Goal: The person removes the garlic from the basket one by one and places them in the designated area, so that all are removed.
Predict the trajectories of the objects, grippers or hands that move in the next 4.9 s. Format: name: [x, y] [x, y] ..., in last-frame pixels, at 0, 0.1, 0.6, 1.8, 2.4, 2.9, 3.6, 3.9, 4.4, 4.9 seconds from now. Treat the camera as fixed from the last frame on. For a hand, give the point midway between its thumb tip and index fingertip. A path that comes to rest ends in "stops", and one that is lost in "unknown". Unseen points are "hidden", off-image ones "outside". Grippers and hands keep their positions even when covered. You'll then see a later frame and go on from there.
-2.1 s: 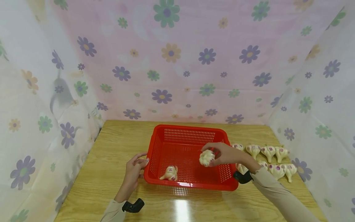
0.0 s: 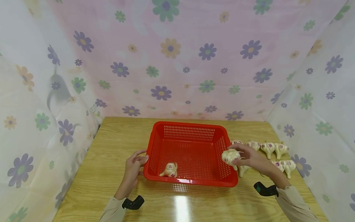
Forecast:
white garlic bulb with purple marks: [230, 157] [231, 157] [238, 158] [245, 171] [242, 178] [242, 178] [241, 179] [242, 179] [242, 180] [239, 184]
right hand: [235, 155] [235, 155] [243, 156] [250, 167] [246, 173] [245, 173] [244, 175] [244, 175] [246, 175] [248, 174]

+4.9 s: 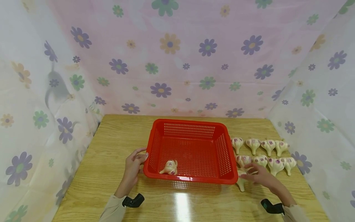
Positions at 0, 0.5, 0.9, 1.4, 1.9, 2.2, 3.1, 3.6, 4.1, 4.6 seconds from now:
right hand: [248, 172] [251, 159] [244, 150] [230, 145] [209, 148] [197, 152] [175, 163] [170, 169] [168, 171] [176, 164]

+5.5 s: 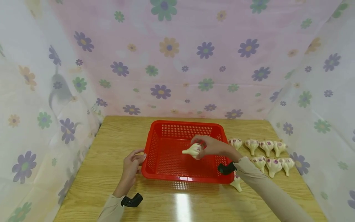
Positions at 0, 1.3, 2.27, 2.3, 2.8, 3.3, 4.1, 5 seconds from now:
white garlic bulb with purple marks: [194, 150] [240, 153] [259, 169] [259, 169] [259, 178] [261, 179] [262, 179] [264, 177]
right hand: [197, 152] [242, 154] [262, 168] [262, 169] [262, 177] [265, 179] [265, 177] [258, 172]

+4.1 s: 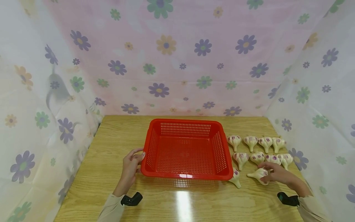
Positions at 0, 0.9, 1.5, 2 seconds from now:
right hand: [263, 174] [257, 169] [236, 170] unknown

